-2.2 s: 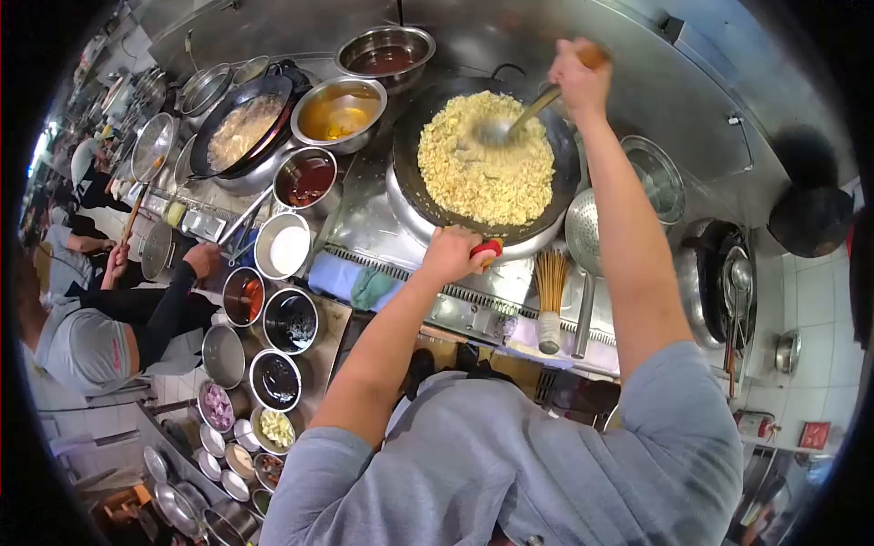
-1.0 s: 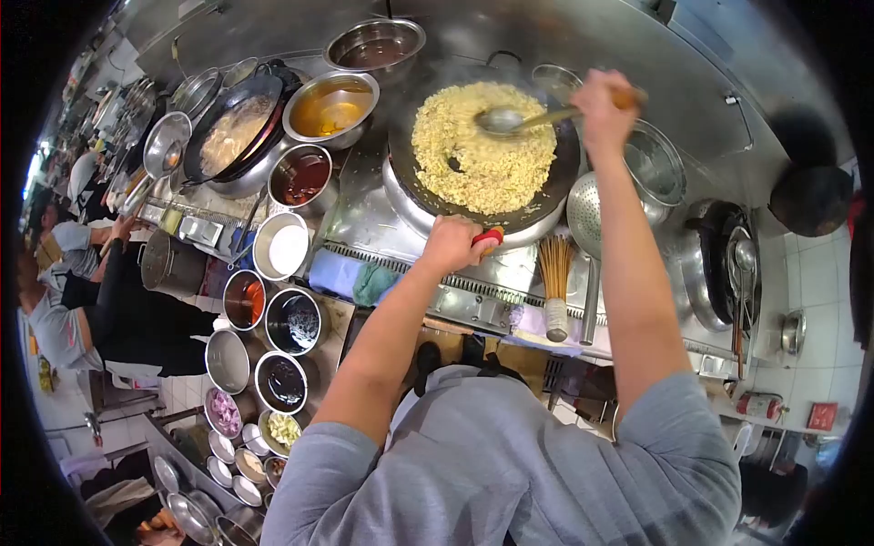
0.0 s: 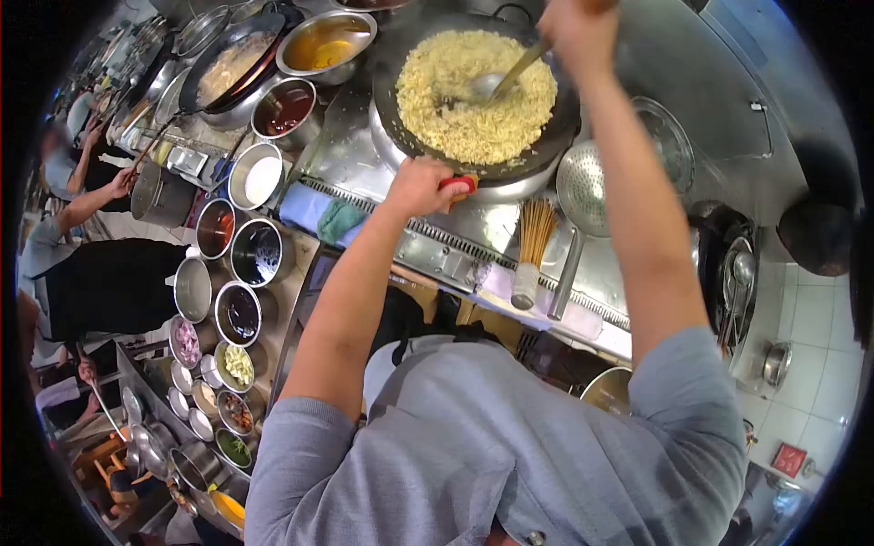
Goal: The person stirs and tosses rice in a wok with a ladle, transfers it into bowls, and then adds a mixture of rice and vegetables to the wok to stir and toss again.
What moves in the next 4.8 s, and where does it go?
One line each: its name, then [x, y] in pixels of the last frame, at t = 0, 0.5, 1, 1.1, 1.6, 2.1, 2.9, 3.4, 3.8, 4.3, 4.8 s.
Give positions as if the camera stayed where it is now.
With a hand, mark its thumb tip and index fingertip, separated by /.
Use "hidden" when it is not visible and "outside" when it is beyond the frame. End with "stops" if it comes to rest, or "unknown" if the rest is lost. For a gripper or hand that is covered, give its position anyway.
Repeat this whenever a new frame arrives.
black wok: [477, 98] [467, 94] [454, 92] [454, 87] [445, 107] [425, 139] [424, 152] [406, 151] [413, 168] [402, 153] [426, 122]
long steel ladle with wooden handle: [523, 63] [527, 95] [538, 81] [509, 103] [508, 114] [497, 135] [488, 121] [484, 137] [473, 153] [483, 156] [469, 136]
egg fried rice: [477, 97] [459, 85] [429, 81] [415, 76] [421, 114] [395, 129] [416, 102] [397, 98] [400, 109] [381, 111] [394, 107]
red and yellow cloth: [457, 184] [457, 185] [453, 185] [454, 184] [462, 212] [438, 278] [433, 279] [435, 271] [432, 289] [433, 275] [452, 228]
left hand: [465, 190]/[444, 187] [464, 190]/[443, 186] [453, 188]/[441, 184] [452, 184]/[442, 180] [464, 214]/[448, 210] [443, 282]/[423, 272] [435, 293]/[414, 288] [449, 271]/[421, 261] [437, 297]/[409, 293] [442, 268]/[418, 259] [464, 223]/[437, 218]
right hand: [544, 10]/[557, 34] [566, 37]/[571, 62] [636, 30]/[632, 52] [592, 63]/[589, 92] outside/[638, 26] outside/[591, 17] [550, 18]/[573, 31] outside/[614, 10] [597, 21]/[607, 45] [634, 2]/[651, 36] [584, 13]/[599, 54]

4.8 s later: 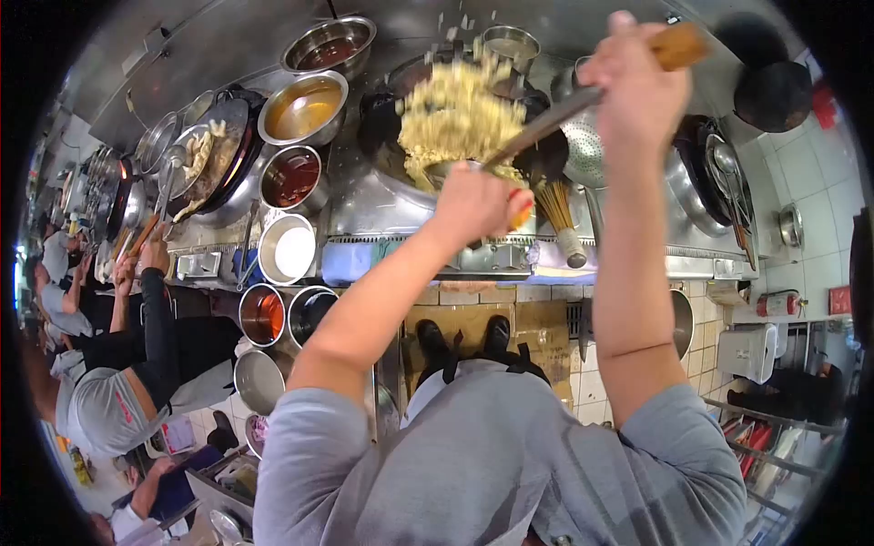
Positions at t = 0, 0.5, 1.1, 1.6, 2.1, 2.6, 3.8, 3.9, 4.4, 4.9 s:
black wok: [464, 134] [457, 115] [452, 109] [463, 105] [465, 110] [464, 110] [463, 151] [463, 148] [454, 132] [465, 146]
long steel ladle with wooden handle: [553, 119] [521, 114] [489, 70] [502, 172] [511, 150] [485, 136] [588, 239] [580, 222] [557, 220] [519, 183]
egg fried rice: [460, 120] [457, 127] [441, 101] [460, 105] [464, 108] [458, 110] [469, 142] [467, 152] [456, 134] [461, 102]
red and yellow cloth: [519, 210] [518, 197] [483, 188] [489, 188] [485, 186] [485, 189] [515, 216] [519, 205] [497, 221] [506, 246]
left hand: [529, 201]/[501, 208] [525, 196]/[504, 204] [478, 193]/[472, 188] [489, 190]/[474, 188] [490, 187]/[474, 189] [485, 185]/[471, 184] [518, 209]/[495, 213] [523, 206]/[500, 210] [506, 221]/[486, 229] [511, 246]/[492, 250]
right hand: [598, 26]/[615, 50] [570, 45]/[583, 60] [520, 5]/[523, 19] [528, 257]/[527, 231] [526, 193]/[526, 181] [483, 139]/[488, 138] [673, 306]/[651, 256] [656, 290]/[633, 249] [617, 282]/[599, 234] [557, 249]/[549, 215]

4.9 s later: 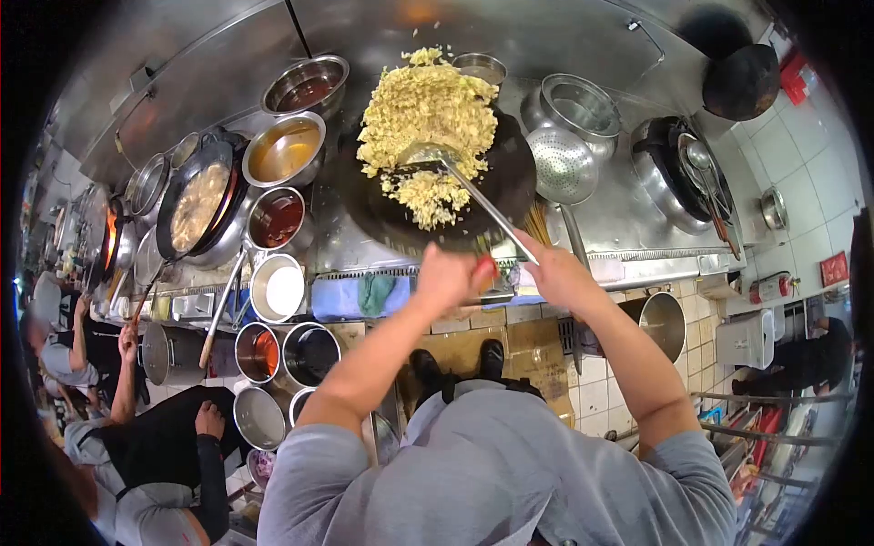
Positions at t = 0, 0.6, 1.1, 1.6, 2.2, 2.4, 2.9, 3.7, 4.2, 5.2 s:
black wok: [437, 177] [432, 143] [436, 141] [433, 180] [431, 173] [430, 154] [431, 146] stops
long steel ladle with wooden handle: [489, 209] [459, 194] [451, 188] [552, 242] [534, 242] [499, 212] [526, 132] [507, 124] [469, 177] [500, 74]
egg fried rice: [429, 136] [423, 142] [432, 138] [430, 173] [426, 166] [428, 162] [426, 150] [416, 144] [423, 143] [431, 143]
red and yellow cloth: [483, 270] [452, 219] [454, 217] [481, 234] [477, 256] [473, 229] [464, 218] [446, 221] stops
left hand: [488, 269]/[471, 275] [453, 215]/[442, 216] [456, 216]/[442, 224] [484, 227]/[461, 239] [482, 254]/[461, 263] [483, 226]/[465, 233] [466, 214]/[453, 220] [406, 410]/[402, 414] [406, 405]/[405, 410] [428, 409]/[426, 415]
right hand: [531, 267]/[521, 235] [494, 234]/[494, 214] [481, 233]/[481, 213] [639, 300]/[610, 256] [597, 283]/[571, 242] [564, 262]/[539, 226] [595, 228]/[586, 172] [563, 158]/[550, 126] [505, 225]/[499, 212] [498, 72]/[496, 71]

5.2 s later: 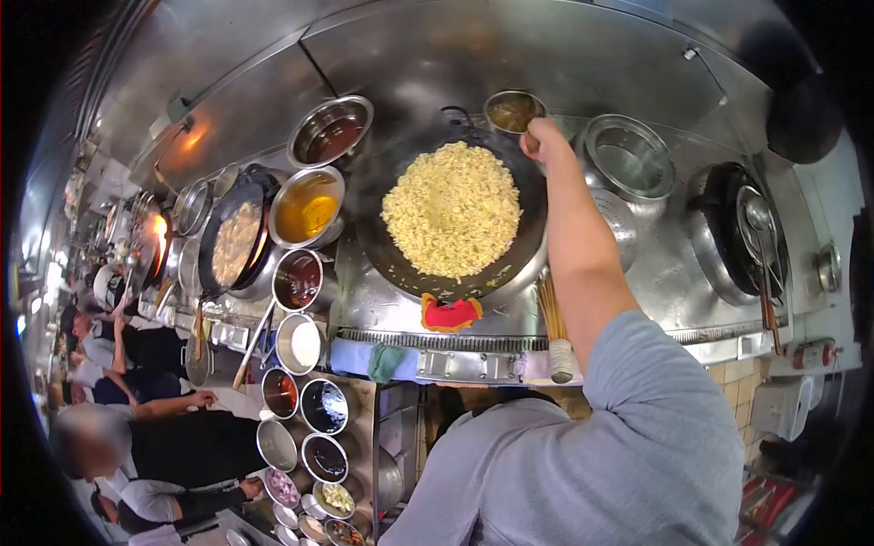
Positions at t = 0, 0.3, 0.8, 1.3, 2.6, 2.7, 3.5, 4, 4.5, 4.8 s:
black wok: [452, 212] [452, 212] [452, 212] [452, 212] [452, 212] [452, 212] [450, 216] [444, 268] [443, 258] [442, 268]
long steel ladle with wooden handle: [527, 130] [630, 171] [648, 156] [636, 215] [560, 255] [527, 222] [463, 250] [507, 408] [464, 327] [496, 391]
egg fried rice: [452, 210] [452, 210] [452, 210] [452, 210] [452, 210] [452, 210] [465, 211] [446, 269] [436, 218] [440, 279]
red and yellow cloth: [449, 313] [449, 313] [464, 311] [415, 277] [466, 378] stops
green cloth: [385, 362] [385, 362] [385, 362] hidden [419, 341] [429, 325] [430, 309] [431, 380] [439, 374] [425, 368]
left hand: [430, 459]/[429, 463] [427, 437]/[423, 441] [463, 323]/[464, 291] [386, 304]/[389, 287] [402, 314]/[426, 320] [413, 296]/[437, 307] [442, 290]/[450, 289] [448, 363]/[452, 363] [453, 361]/[458, 359] [439, 346]/[445, 351]
right hand: [526, 126]/[522, 127] [631, 226]/[647, 206] [654, 153]/[660, 156] [635, 245]/[629, 237] [577, 298]/[571, 281] [537, 253]/[528, 251] [481, 291]/[485, 273] [561, 476]/[560, 432] [501, 389]/[503, 352] [546, 454]/[542, 413]

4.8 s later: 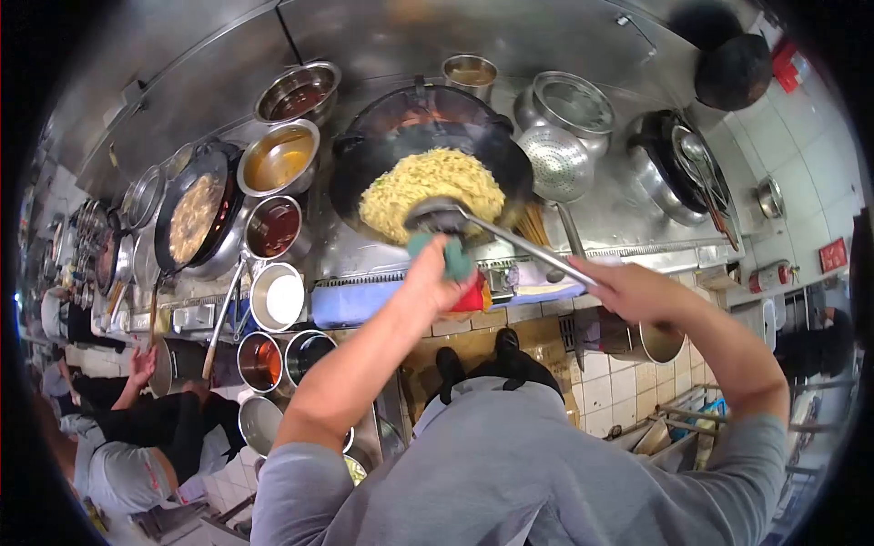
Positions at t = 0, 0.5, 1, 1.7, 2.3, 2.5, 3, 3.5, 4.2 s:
black wok: [432, 183] [432, 167] [447, 175] [443, 177] [445, 176] [446, 175] [588, 338] [633, 469] [648, 475]
long steel ladle with wooden handle: [526, 246] [521, 221] [507, 220] [490, 257] [480, 264] [491, 269] [613, 483] outside outside
egg fried rice: [432, 191] [426, 165] [451, 189] [448, 195] [448, 192] [452, 198] [582, 361] [622, 477] [631, 466]
green cloth: [442, 254] [437, 248] [439, 251] [445, 275] [433, 275] [427, 269] [508, 435] [596, 481] [627, 470]
left hand: [449, 237]/[456, 242] [446, 234]/[447, 239] [449, 237]/[453, 241] [455, 267]/[457, 266] [443, 268]/[445, 271] [440, 262]/[441, 267] [516, 433]/[515, 436] [595, 477]/[586, 481] [622, 468]/[616, 469]
right hand: [592, 293]/[572, 260] [561, 265]/[552, 242] [518, 215]/[508, 225] [507, 279]/[491, 278] [488, 298]/[474, 295] [489, 292]/[489, 296] [598, 507]/[593, 496] outside outside

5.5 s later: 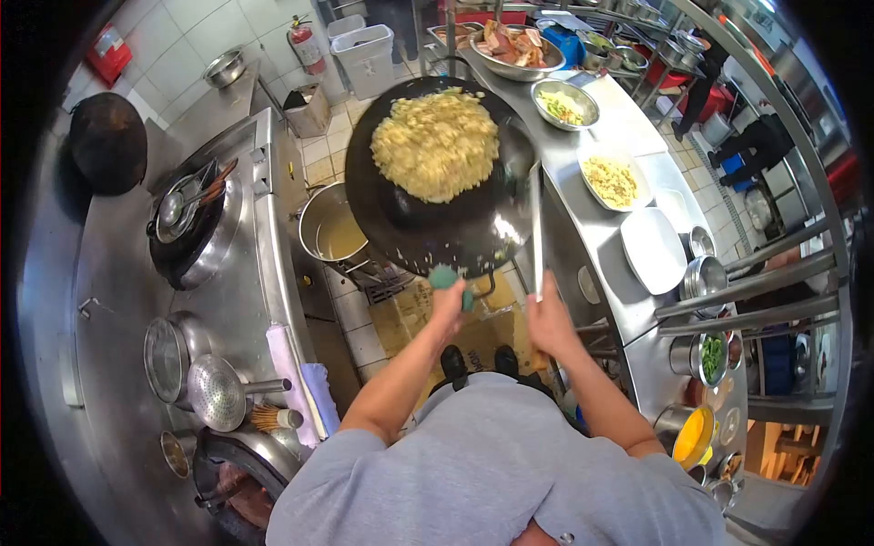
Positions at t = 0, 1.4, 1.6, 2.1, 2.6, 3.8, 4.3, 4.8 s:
black wok: [442, 177] [553, 290] [530, 298] [472, 245] [462, 249] [539, 239] [520, 247] [465, 258]
long steel ladle with wooden handle: [537, 239] [677, 326] [669, 304] [543, 329] [570, 326] [659, 318] [683, 261] [620, 271]
egg fried rice: [434, 143] [546, 289] [525, 298] [473, 239] [460, 254] [543, 227] [525, 238] [467, 260]
green cloth: [451, 284] [489, 367] [471, 372] [453, 309] [444, 315] [473, 317] [460, 333] [428, 325]
left hand: [461, 278]/[459, 277] [501, 362]/[500, 368] [485, 365]/[487, 374] [453, 293]/[464, 303] [454, 305]/[453, 311] [487, 308]/[489, 317] [468, 326]/[476, 339] [437, 312]/[443, 320]
right hand: [529, 299]/[540, 279] [662, 371]/[669, 353] [645, 355]/[664, 338] [538, 386]/[540, 392] [558, 395]/[569, 374] [670, 370]/[656, 356] [668, 290]/[676, 282] [584, 336]/[584, 328]

